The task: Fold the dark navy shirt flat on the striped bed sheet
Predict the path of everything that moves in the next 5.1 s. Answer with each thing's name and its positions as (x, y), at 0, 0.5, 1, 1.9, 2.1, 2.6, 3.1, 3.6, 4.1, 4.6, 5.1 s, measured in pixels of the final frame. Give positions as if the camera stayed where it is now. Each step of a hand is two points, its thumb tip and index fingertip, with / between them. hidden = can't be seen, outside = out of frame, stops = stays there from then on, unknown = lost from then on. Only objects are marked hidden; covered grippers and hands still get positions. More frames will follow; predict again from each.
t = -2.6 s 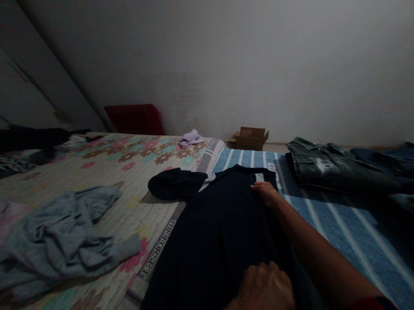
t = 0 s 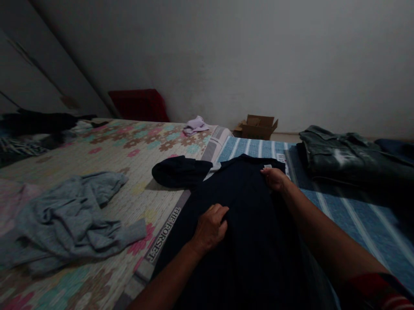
dark navy shirt: (232, 223) (231, 223) (230, 223) (227, 219) (226, 218) (225, 215) (229, 224) (236, 239) (234, 253) (235, 258) (233, 255)
left hand: (222, 220)/(231, 211) (230, 222)/(234, 212) (231, 218)/(237, 215) (221, 213)/(226, 215) (248, 229)/(247, 208) (276, 251)/(263, 216) (282, 260)/(269, 219) (273, 275)/(269, 237) (270, 270)/(265, 236) unknown

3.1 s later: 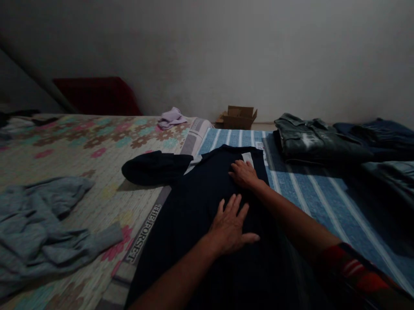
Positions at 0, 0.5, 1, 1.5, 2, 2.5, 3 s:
dark navy shirt: (212, 215) (219, 228) (217, 241) (218, 246) (216, 243) (216, 238) (219, 236)
left hand: (261, 239)/(249, 205) (253, 253)/(249, 221) (251, 249)/(246, 221) unknown
right hand: (231, 173)/(231, 170) (233, 200)/(232, 198) outside outside outside outside/(241, 300) outside/(239, 298)

